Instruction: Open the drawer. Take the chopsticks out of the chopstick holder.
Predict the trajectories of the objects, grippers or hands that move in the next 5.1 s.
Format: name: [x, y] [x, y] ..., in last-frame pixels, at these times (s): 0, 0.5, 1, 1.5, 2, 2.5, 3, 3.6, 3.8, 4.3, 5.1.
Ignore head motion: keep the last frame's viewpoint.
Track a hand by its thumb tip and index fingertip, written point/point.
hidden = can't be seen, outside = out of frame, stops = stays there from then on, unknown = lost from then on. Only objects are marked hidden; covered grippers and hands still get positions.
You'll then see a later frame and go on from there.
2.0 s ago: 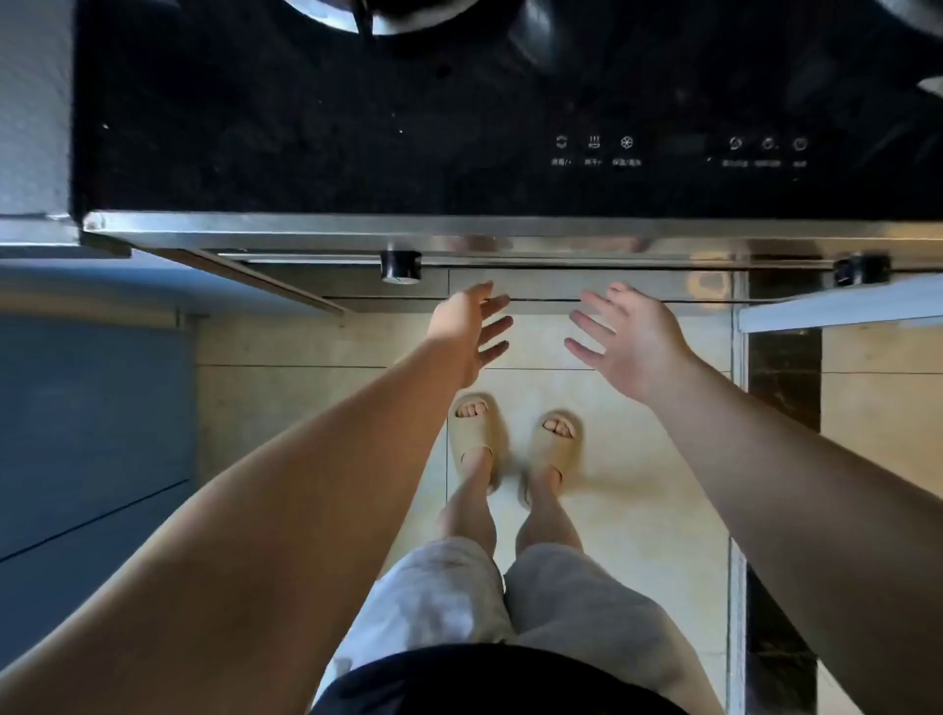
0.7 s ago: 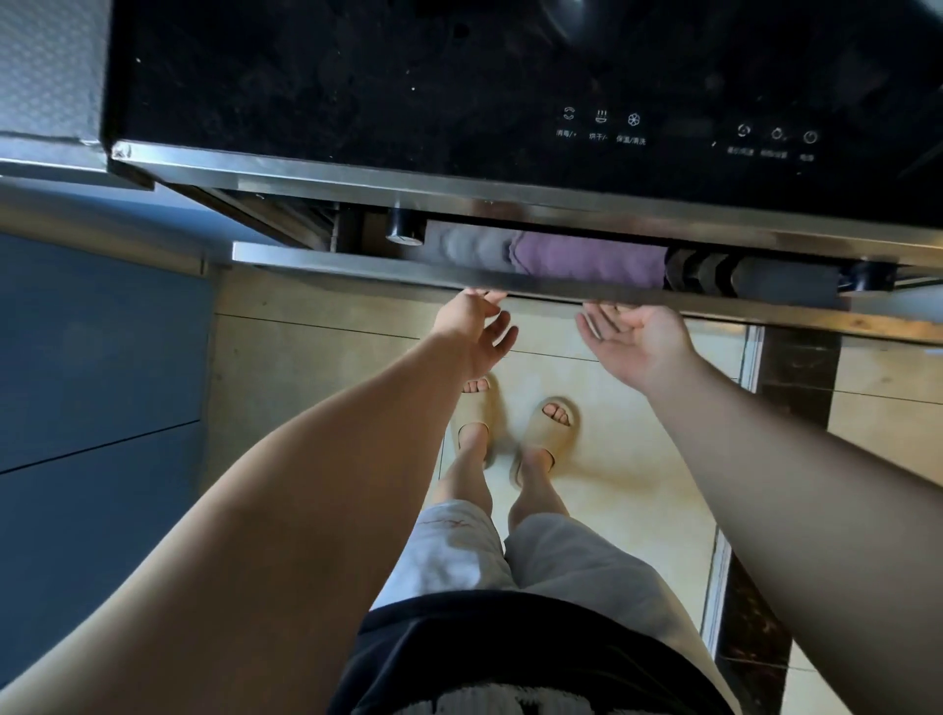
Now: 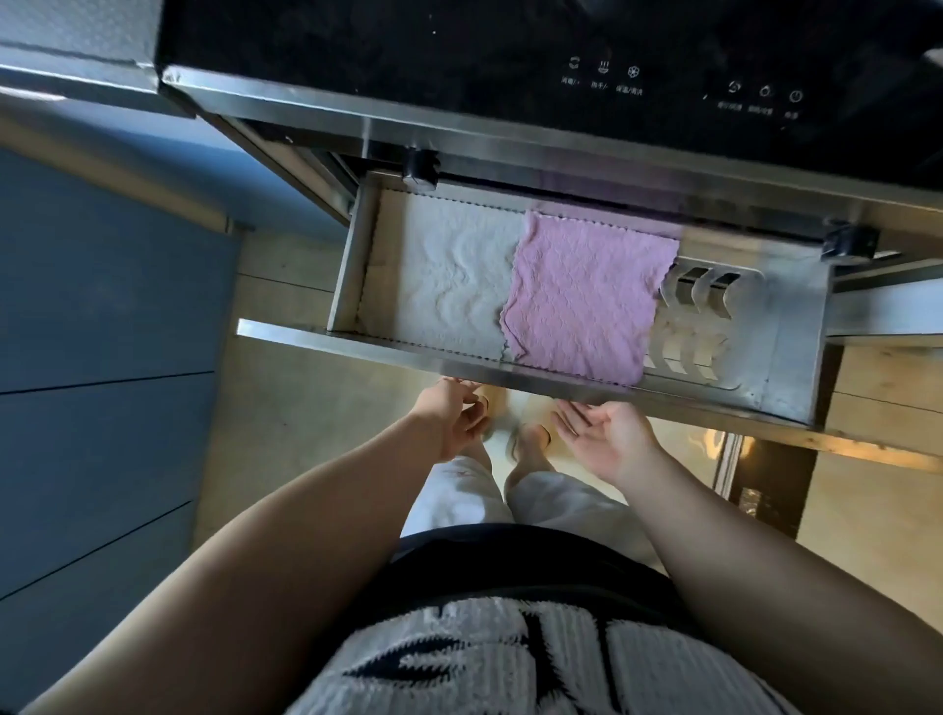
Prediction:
stainless steel drawer: [582, 305] [582, 320] [556, 309] stops
left hand: [467, 403]/[480, 387] [471, 402]/[484, 406] [396, 416]/[376, 378] outside outside outside outside outside outside outside outside
right hand: [584, 424]/[579, 400] [585, 430]/[566, 421] [469, 408]/[460, 356] [28, 674]/outside outside outside outside outside outside outside outside

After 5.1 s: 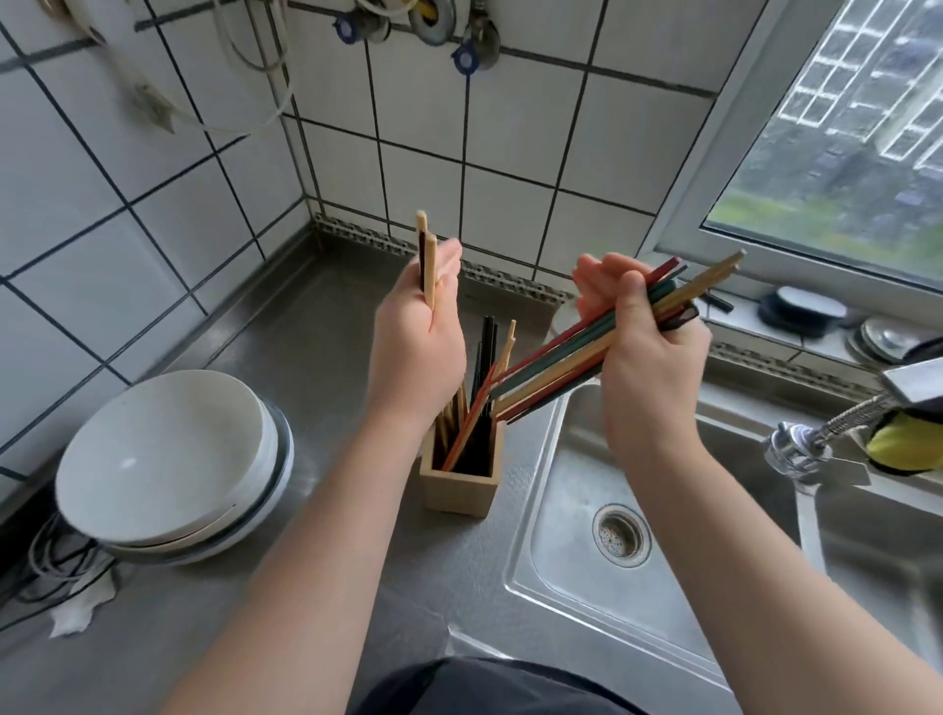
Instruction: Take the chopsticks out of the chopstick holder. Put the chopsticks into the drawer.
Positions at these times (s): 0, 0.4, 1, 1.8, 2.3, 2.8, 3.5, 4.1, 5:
bunch of light wooden chopsticks: [435, 317] [558, 288] outside hidden hidden hidden outside outside outside
bunch of multicolored chopsticks: [604, 339] [862, 389] outside hidden hidden hidden outside outside outside
left hand: [447, 271]/[456, 240] [607, 242]/[627, 196] outside unknown
right hand: [630, 278]/[604, 265] [941, 315]/[899, 280] unknown

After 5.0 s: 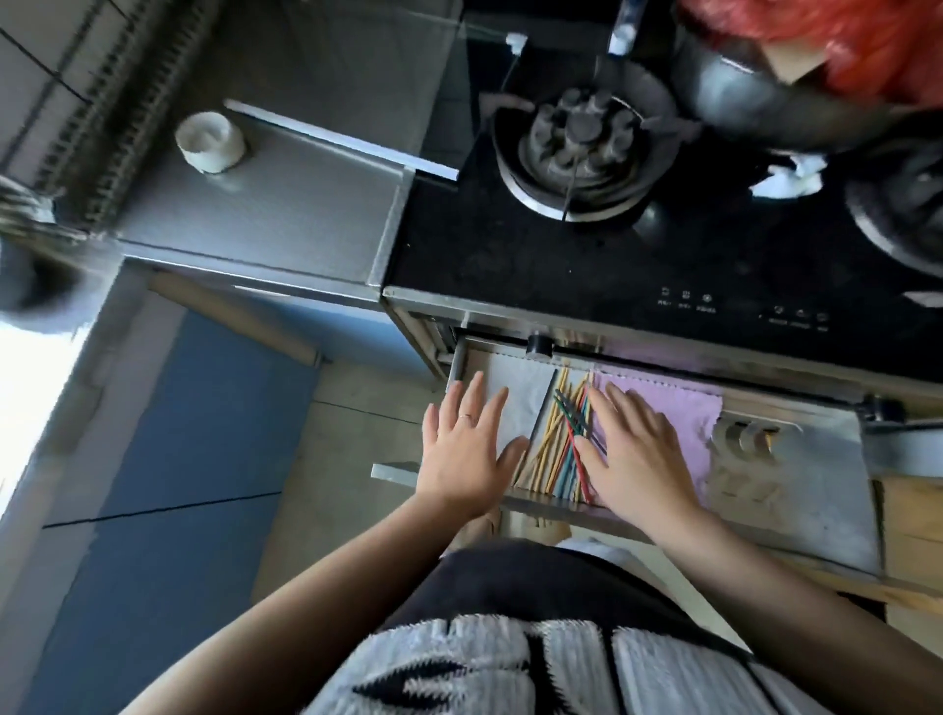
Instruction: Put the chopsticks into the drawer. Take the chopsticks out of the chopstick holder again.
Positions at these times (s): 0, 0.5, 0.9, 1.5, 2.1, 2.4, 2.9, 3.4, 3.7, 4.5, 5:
left hand: [520, 430]/[500, 381] [428, 486]/[378, 436] [279, 659]/[204, 604] outside outside outside outside outside outside unknown
right hand: [578, 431]/[592, 379] [492, 474]/[473, 399] [334, 619]/[298, 522] outside outside outside outside outside outside unknown

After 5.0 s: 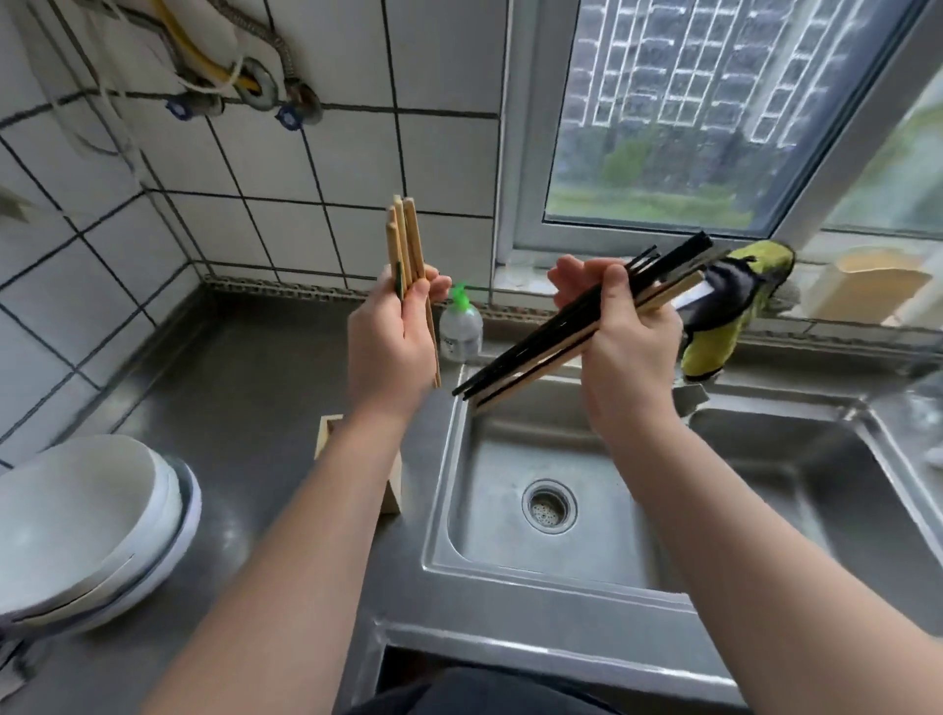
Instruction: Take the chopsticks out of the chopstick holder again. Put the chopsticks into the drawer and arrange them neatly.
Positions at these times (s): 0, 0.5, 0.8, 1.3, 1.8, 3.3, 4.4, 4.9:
bunch of wooden chopsticks with a green one: [413, 288] [323, 294] [333, 387] [371, 391] [481, 323] hidden outside outside
bunch of mostly black chopsticks: [586, 324] [587, 392] [497, 390] [516, 397] [667, 418] hidden hidden outside
single red chopstick: hidden [386, 434] [386, 434] [381, 391] [493, 341] hidden hidden hidden
left hand: [413, 279]/[432, 275] [321, 284]/[344, 283] [360, 372]/[354, 394] [388, 381]/[379, 409] [517, 296]/[513, 328] unknown
right hand: [611, 270]/[580, 271] [608, 342]/[581, 346] [507, 342]/[482, 347] [526, 349]/[501, 353] [702, 367]/[670, 365] unknown

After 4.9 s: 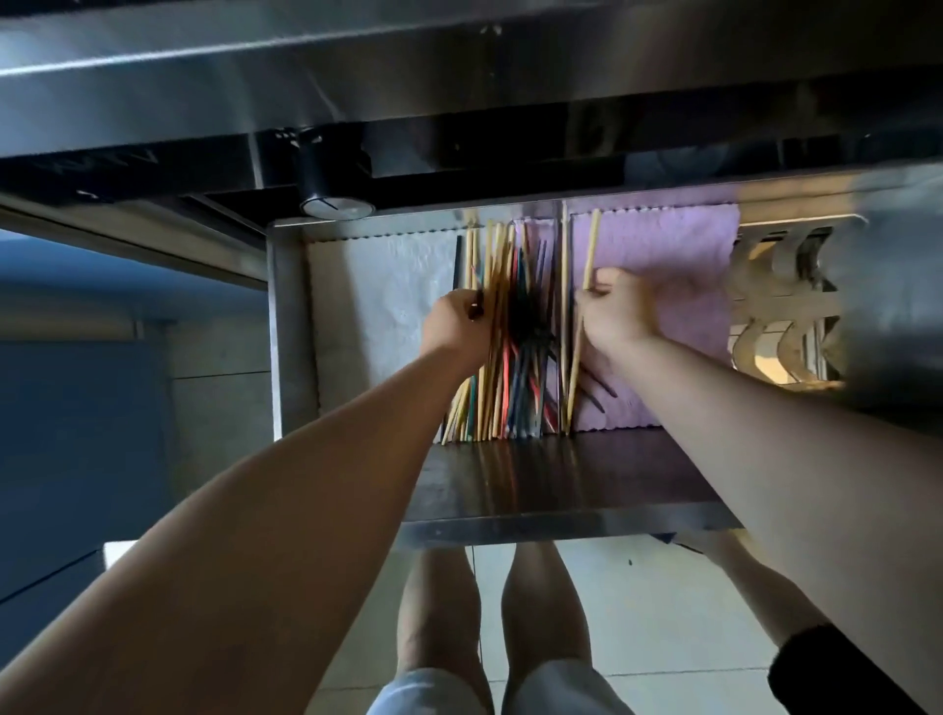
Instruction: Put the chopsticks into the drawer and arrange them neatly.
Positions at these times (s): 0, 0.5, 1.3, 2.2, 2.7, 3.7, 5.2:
handful of golden-brown chopsticks: hidden hidden [442, 317] [451, 318] [454, 318] [456, 325] [394, 329]
handful of pale bamboo chopsticks: hidden hidden hidden [604, 326] [608, 330] [605, 317] [502, 320]
left hand: [484, 313]/[490, 305] [464, 364]/[455, 337] [430, 344]/[439, 343] [441, 349]/[451, 352] [455, 341]/[461, 344] [476, 344]/[474, 340] [404, 340]/[395, 355]
right hand: [583, 294]/[584, 292] [573, 350]/[560, 325] [556, 330]/[565, 322] [607, 322]/[613, 319] [605, 321]/[609, 312] [603, 313]/[604, 333] [481, 321]/[500, 330]

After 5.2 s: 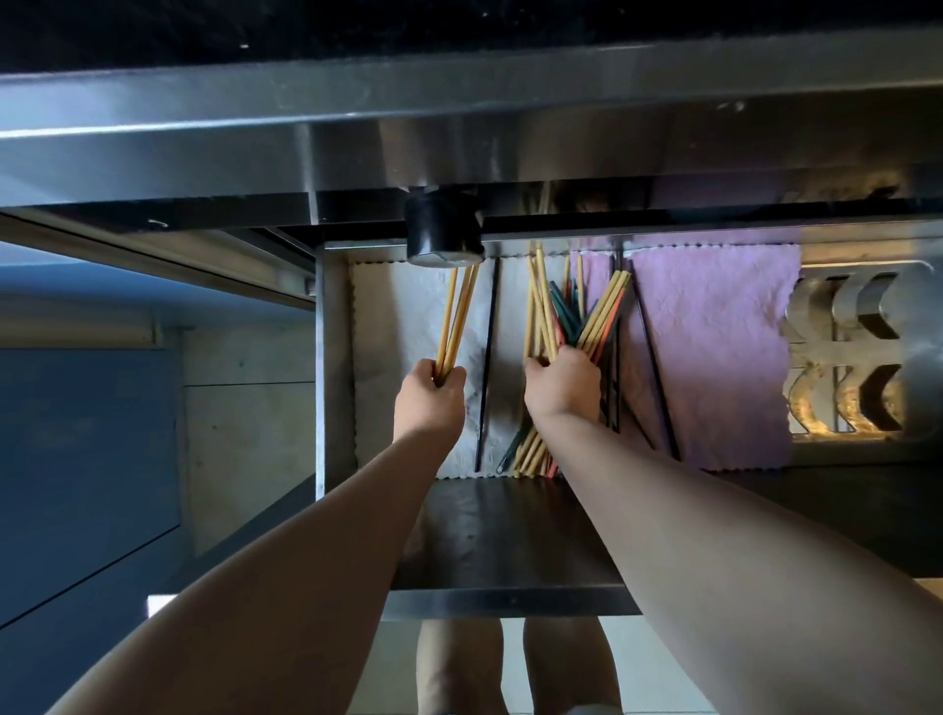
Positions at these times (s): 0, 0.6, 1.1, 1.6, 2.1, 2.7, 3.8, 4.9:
handful of golden-brown chopsticks: [445, 361] [442, 364] [486, 367] [559, 369] [541, 362] [507, 364] [523, 366] [498, 370]
handful of pale bamboo chopsticks: [553, 354] [541, 356] [609, 367] [675, 380] [665, 376] [629, 375] [656, 372] [649, 376]
left hand: [454, 373]/[445, 389] [451, 377]/[443, 394] [505, 382]/[501, 390] [572, 382]/[571, 385] [546, 369]/[545, 388] [511, 370]/[515, 385] [547, 385]/[539, 393] [501, 384]/[499, 395]
right hand: [532, 355]/[549, 364] [524, 360]/[537, 366] [590, 355]/[583, 381] [663, 369]/[653, 376] [625, 368]/[636, 374] [613, 367]/[625, 369] [649, 351]/[644, 370] [626, 359]/[613, 374]

